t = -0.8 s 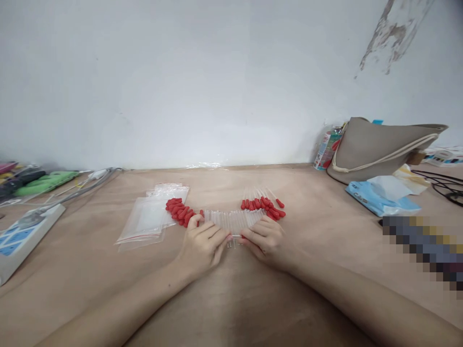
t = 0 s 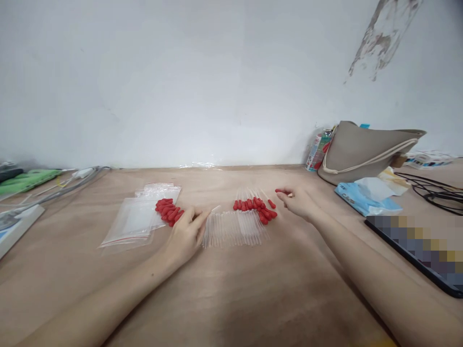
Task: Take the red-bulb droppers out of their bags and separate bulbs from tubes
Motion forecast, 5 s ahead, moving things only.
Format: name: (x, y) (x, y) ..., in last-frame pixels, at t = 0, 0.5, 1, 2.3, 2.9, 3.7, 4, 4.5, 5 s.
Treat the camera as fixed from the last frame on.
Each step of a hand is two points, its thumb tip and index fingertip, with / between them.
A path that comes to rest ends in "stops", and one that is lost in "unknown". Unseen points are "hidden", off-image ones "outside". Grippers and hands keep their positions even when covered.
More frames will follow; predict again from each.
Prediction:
red dropper bulb: (280, 192) (271, 202) (272, 204) (271, 205) (271, 205) (271, 205) hidden hidden hidden
clear dropper tube: (213, 210) (210, 224) hidden hidden hidden hidden hidden hidden hidden
red dropper bulb: (272, 203) hidden hidden (235, 231) (236, 241) (276, 198) (271, 205) (272, 206) hidden
clear dropper tube: (265, 195) (265, 195) (265, 195) (222, 232) (226, 239) (218, 216) (215, 227) hidden hidden
left hand: (204, 220)/(214, 210) (209, 232)/(210, 238) (219, 241)/(223, 233) (215, 234)/(223, 230) (219, 237)/(216, 249) (209, 226)/(219, 220) (214, 234)/(221, 235) (226, 253)/(227, 231) (221, 251)/(226, 224)
right hand: (277, 193)/(274, 192) (270, 203)/(275, 207) (269, 201)/(276, 209) (234, 234)/(231, 233) (240, 240)/(234, 235) (277, 200)/(276, 198) (270, 205)/(272, 205) (270, 202)/(270, 203) (258, 202)/(261, 201)

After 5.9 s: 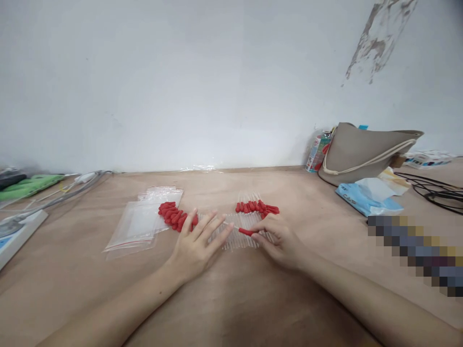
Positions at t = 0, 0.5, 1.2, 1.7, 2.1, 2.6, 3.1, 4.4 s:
red dropper bulb: (246, 231) (243, 246) (242, 255) (245, 252) (297, 190) (276, 202) (276, 207) hidden
clear dropper tube: (231, 226) (231, 244) (231, 254) (232, 252) (218, 214) (219, 229) hidden hidden
left hand: (218, 237)/(232, 227) (228, 251)/(232, 247) (226, 256)/(227, 260) (224, 248)/(223, 264) (207, 223)/(216, 217) (221, 234)/(225, 236) (229, 251)/(233, 235) (221, 238)/(226, 218)
right hand: (256, 234)/(251, 233) (241, 249)/(240, 244) (241, 255)/(243, 254) (246, 253)/(244, 248) (292, 192)/(288, 185) (277, 203)/(279, 204) (278, 204)/(277, 206) (255, 201)/(256, 200)

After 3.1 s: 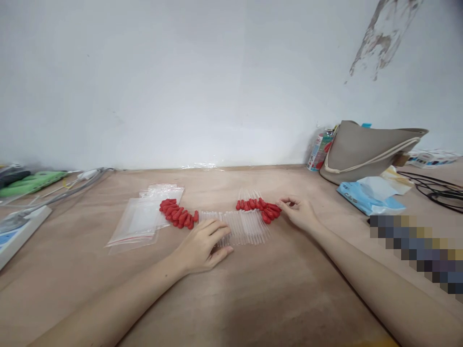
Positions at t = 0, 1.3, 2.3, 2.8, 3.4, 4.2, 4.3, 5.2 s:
red dropper bulb: hidden (258, 198) (242, 248) (248, 249) (275, 192) (277, 202) (275, 204) hidden
clear dropper tube: hidden (243, 189) (231, 248) (237, 250) (223, 215) hidden hidden hidden
left hand: (229, 248)/(233, 232) (221, 235)/(226, 216) (231, 251)/(229, 251) (228, 248)/(227, 252) (215, 225)/(227, 221) (238, 246)/(237, 225) (236, 246)/(237, 226) (225, 234)/(229, 220)
right hand: (278, 202)/(277, 204) (255, 199)/(256, 198) (244, 252)/(239, 245) (255, 250)/(246, 243) (276, 194)/(277, 191) (274, 197)/(274, 200) (271, 194)/(273, 197) (252, 192)/(255, 198)

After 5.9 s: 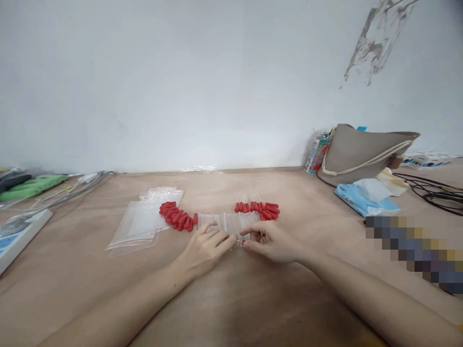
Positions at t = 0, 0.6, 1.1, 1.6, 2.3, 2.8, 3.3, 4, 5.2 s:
red dropper bulb: (246, 238) (241, 239) (245, 241) (272, 200) (270, 197) (272, 202) hidden hidden hidden
clear dropper tube: (235, 236) (232, 239) (236, 240) (218, 216) (221, 222) hidden hidden hidden hidden
red dropper bulb: hidden hidden hidden hidden hidden (259, 206) (261, 205) (258, 200) (271, 198)
clear dropper tube: hidden hidden hidden hidden hidden hidden (255, 195) (249, 185) (214, 212)
left hand: (228, 240)/(235, 239) (231, 239)/(231, 240) (230, 237)/(225, 247) (210, 219)/(215, 222) (222, 231)/(227, 231) (228, 239)/(230, 228) (224, 236)/(227, 231) (223, 232)/(227, 219) (204, 220)/(212, 216)
right hand: (244, 245)/(241, 240) (239, 242)/(242, 243) (251, 240)/(243, 238) (271, 204)/(265, 200) (269, 197)/(271, 199) (273, 194)/(271, 199) (261, 199)/(263, 201) (254, 192)/(257, 203) (266, 201)/(265, 196)

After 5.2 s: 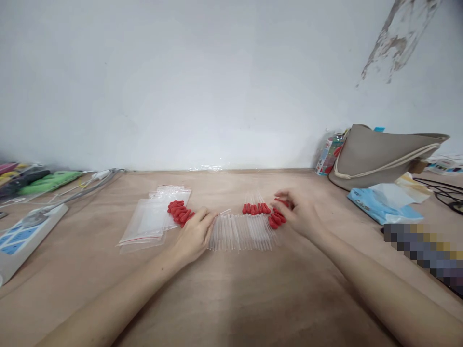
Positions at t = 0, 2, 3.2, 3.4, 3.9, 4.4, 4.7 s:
red dropper bulb: (265, 208) (269, 195) (250, 243) (251, 244) (288, 189) (279, 204) (280, 204)
clear dropper tube: hidden (262, 179) (238, 242) (240, 243) (239, 214) (248, 228) hidden
left hand: (213, 221)/(220, 216) (227, 241)/(230, 230) (234, 244)/(233, 245) (232, 243)/(231, 245) (228, 226)/(240, 215) (256, 243)/(255, 243) (247, 253)/(247, 234)
right hand: (277, 203)/(275, 198) (262, 187)/(267, 197) (250, 245)/(248, 242) (253, 246)/(248, 241) (285, 193)/(282, 189) (280, 204)/(283, 206) (281, 196)/(282, 200)

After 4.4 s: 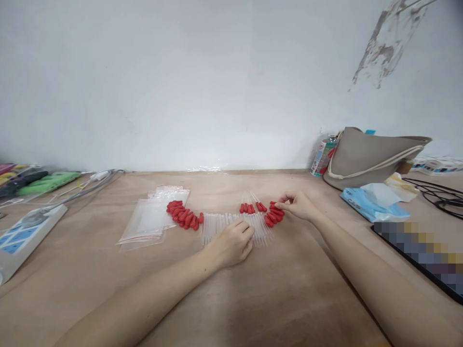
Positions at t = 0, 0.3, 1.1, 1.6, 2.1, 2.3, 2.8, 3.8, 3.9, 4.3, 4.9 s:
red dropper bulb: (261, 207) (261, 207) (264, 199) (247, 241) (247, 248) (249, 245) (274, 202) (278, 202) (277, 204) hidden hidden
clear dropper tube: (255, 198) (255, 198) (257, 185) (236, 239) (237, 246) (240, 245) (221, 218) hidden hidden hidden hidden
red dropper bulb: hidden hidden (257, 207) (257, 207) (257, 207) (257, 207) (257, 207) (257, 207) (257, 207) (258, 207) (254, 228)
clear dropper tube: hidden hidden hidden (255, 197) (255, 197) (255, 197) (255, 197) (255, 197) (255, 197) (255, 197) (241, 221)
left hand: (252, 241)/(252, 241) (243, 250)/(243, 232) (227, 238)/(231, 232) (234, 244)/(240, 237) (235, 248)/(233, 250) (237, 246)/(231, 255) (218, 223)/(223, 222) (238, 244)/(239, 230) (235, 242)/(237, 228) (230, 239)/(234, 228) (226, 237)/(238, 224)
right hand: (275, 204)/(278, 205) (276, 195)/(278, 199) (258, 195)/(261, 200) (247, 246)/(241, 237) (248, 248)/(248, 246) (252, 248)/(247, 242) (277, 206)/(272, 201) (279, 199)/(279, 203) (281, 197)/(280, 202) (259, 201)/(264, 205) (251, 227)/(245, 224)

